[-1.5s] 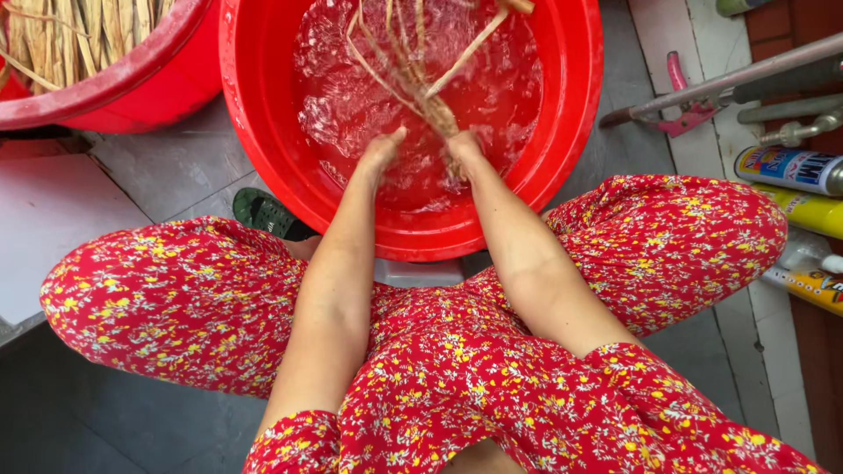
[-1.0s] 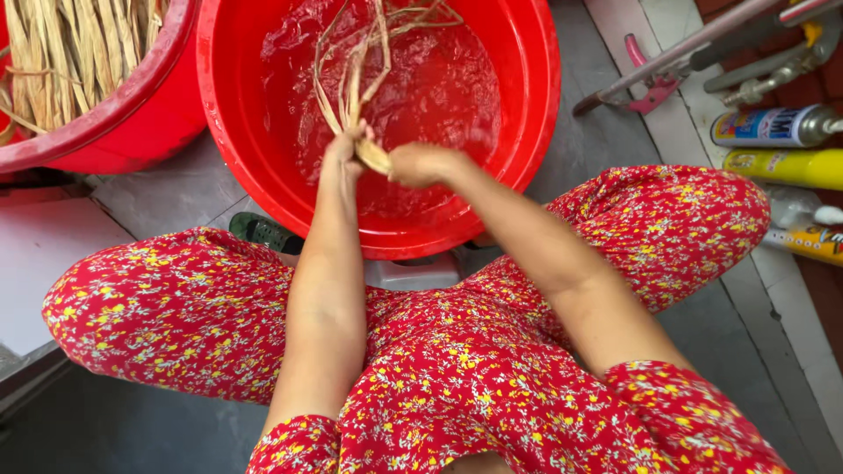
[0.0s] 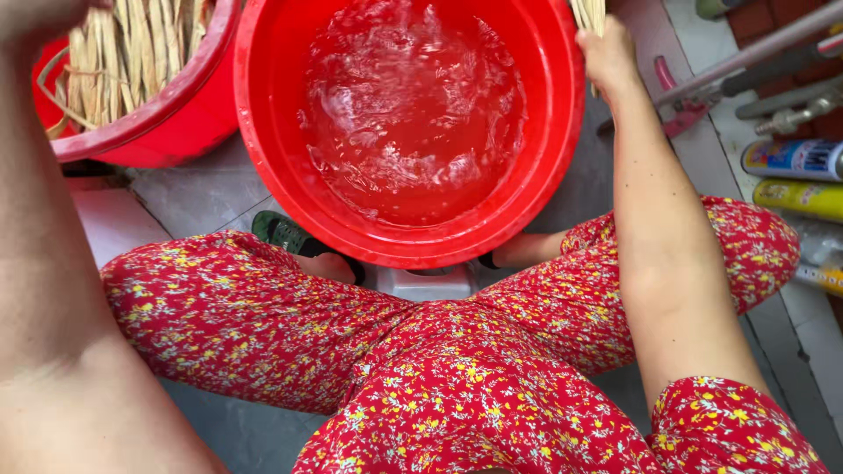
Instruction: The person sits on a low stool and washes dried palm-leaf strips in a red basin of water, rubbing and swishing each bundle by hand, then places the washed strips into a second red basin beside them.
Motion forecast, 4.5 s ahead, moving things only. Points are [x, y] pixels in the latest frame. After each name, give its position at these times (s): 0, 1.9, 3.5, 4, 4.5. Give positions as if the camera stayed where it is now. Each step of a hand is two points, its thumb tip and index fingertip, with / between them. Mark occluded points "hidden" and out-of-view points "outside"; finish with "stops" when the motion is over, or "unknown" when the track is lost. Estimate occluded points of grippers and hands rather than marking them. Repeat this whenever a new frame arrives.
bundle of dried palm-leaf strips: [589, 24] hidden outside stops
left hand: outside [65, 158]/[30, 149] outside unknown
right hand: [576, 20]/[581, 16] [549, 88]/[567, 69] [479, 3]/outside [469, 3]/outside outside

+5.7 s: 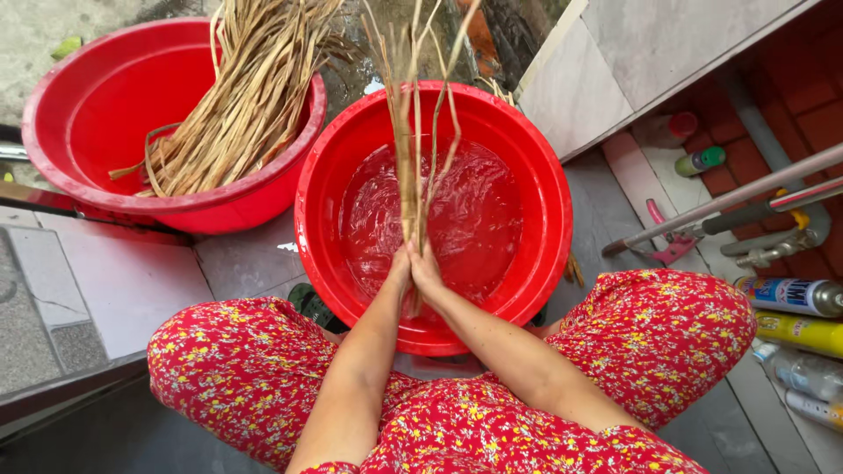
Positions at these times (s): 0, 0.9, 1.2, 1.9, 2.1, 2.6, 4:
bundle of dried palm-leaf strips: [412, 178] [401, 161] [429, 175] [438, 169] [419, 166] [421, 164] [410, 189]
left hand: [421, 216]/[437, 224] [413, 210]/[435, 227] [444, 223]/[453, 221] [441, 215]/[455, 220] [411, 211]/[429, 213] [412, 205]/[433, 215] [417, 251]/[405, 245]
right hand: [406, 224]/[412, 213] [406, 226]/[395, 229] [448, 219]/[444, 230] [448, 216]/[436, 221] [409, 221]/[401, 220] [411, 232]/[409, 246] [451, 212]/[452, 215]

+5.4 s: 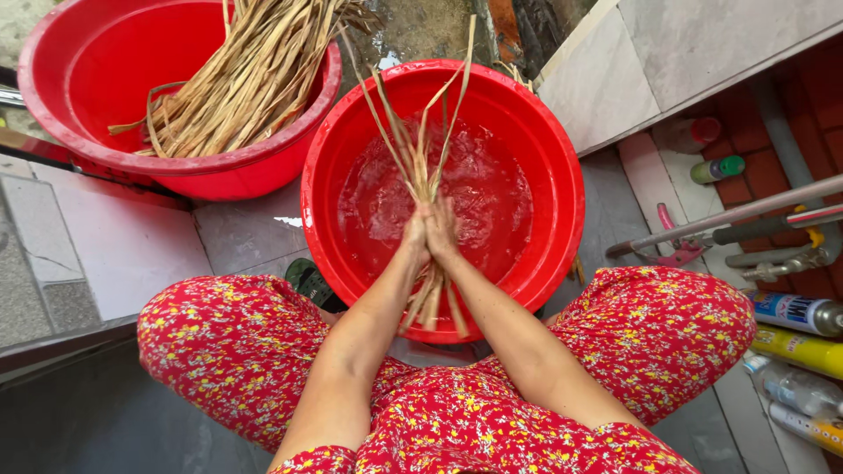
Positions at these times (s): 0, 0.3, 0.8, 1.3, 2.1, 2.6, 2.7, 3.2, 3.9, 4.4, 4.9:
bundle of dried palm-leaf strips: [425, 198] [437, 201] [467, 249] [446, 220] [465, 208] [447, 196] [472, 203] [442, 191] [464, 194] [419, 200] [391, 201]
left hand: [422, 195]/[443, 201] [450, 202]/[446, 205] [479, 251]/[476, 243] [435, 174]/[460, 181] [470, 212]/[477, 214] [456, 208]/[454, 220] [473, 223]/[471, 231] [446, 196]/[455, 198] [472, 180]/[485, 189] [418, 223]/[378, 206] [410, 234]/[399, 226]
right hand: [423, 192]/[436, 174] [450, 188]/[447, 187] [459, 216]/[458, 217] [441, 164]/[451, 148] unknown

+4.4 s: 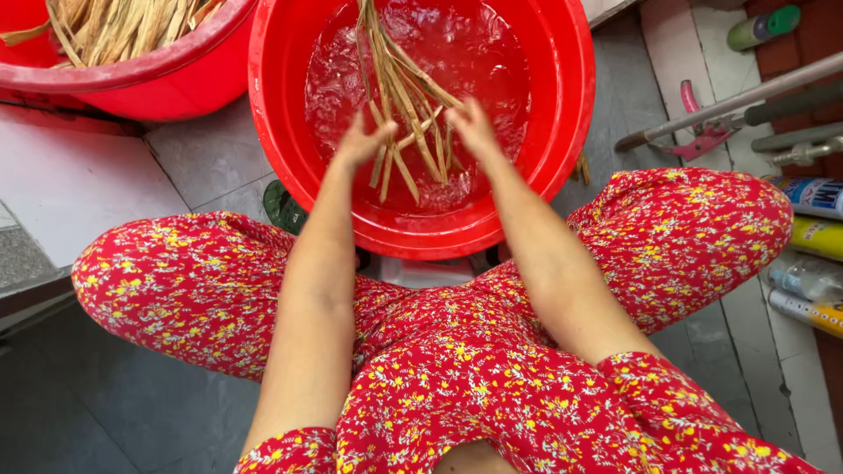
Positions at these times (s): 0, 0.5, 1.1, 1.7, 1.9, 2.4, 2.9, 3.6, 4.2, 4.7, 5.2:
bundle of dried palm-leaf strips: [399, 92] [366, 95] [384, 91] [362, 89] [363, 89] [390, 99] [377, 106] [360, 113] [378, 135] stops
folded dried palm-leaf strip: hidden hidden hidden [413, 139] [436, 90] [433, 110] [411, 108] [444, 87] [457, 49] [472, 38] [481, 40]
left hand: [399, 121]/[353, 105] [392, 136]/[380, 127] [408, 142]/[406, 142] [394, 120]/[394, 115] [388, 113]/[388, 103] [422, 146]/[422, 118] [398, 138]/[405, 129] [365, 92]/[335, 72] [404, 110]/[402, 115] [381, 88]/[380, 90] [288, 39]/[286, 39]
right hand: [444, 102]/[454, 87] [433, 118]/[442, 102] [403, 137]/[400, 131] [390, 134]/[391, 143] [420, 92]/[410, 96] [424, 103]/[418, 97] [402, 107]/[400, 113] [438, 72]/[423, 75] [459, 29]/[442, 26] outside/[518, 3] unknown

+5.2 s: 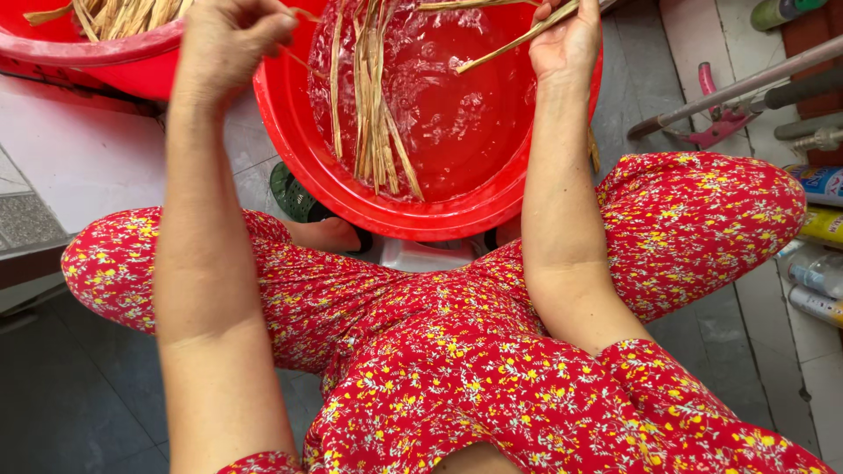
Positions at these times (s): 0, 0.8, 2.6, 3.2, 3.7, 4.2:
folded dried palm-leaf strip: [491, 21] [506, 24] [494, 48] [470, 31] [432, 119] outside
left hand: [292, 21]/[290, 21] [444, 32]/[424, 16] unknown

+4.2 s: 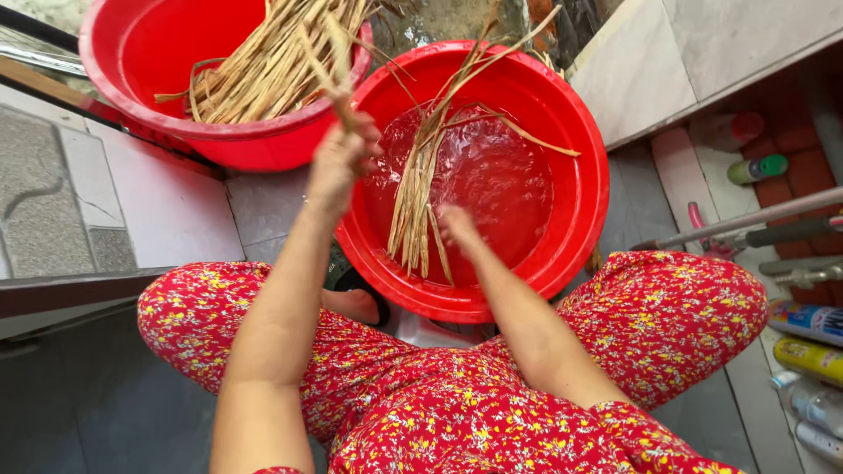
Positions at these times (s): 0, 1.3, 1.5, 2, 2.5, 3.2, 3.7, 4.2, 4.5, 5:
bundle of dried palm-leaf strips: [421, 165] [421, 165] [421, 165] [421, 165] [421, 165] [421, 165] [444, 163] [441, 147] [445, 146] [434, 164]
folded dried palm-leaf strip: [337, 86] [371, 108] [295, 90] [408, 147] [425, 142] [437, 147] [366, 121] [411, 139] [423, 141] [441, 133]
left hand: [359, 134]/[367, 124] [389, 149]/[396, 168] [322, 109]/[346, 109] [426, 198]/[430, 199] [450, 200]/[451, 211] [430, 216]/[435, 230] [406, 163]/[400, 171] [428, 189]/[431, 184] [434, 203]/[431, 212] [413, 229]/[416, 235]
right hand: [433, 199]/[429, 204] [544, 168]/[532, 171] [458, 186]/[458, 192] [464, 206]/[464, 217] [456, 158]/[455, 168] [552, 163]/[537, 173] [417, 218]/[420, 213] [425, 180]/[423, 175] [424, 170]/[417, 182] [551, 153]/[529, 156]

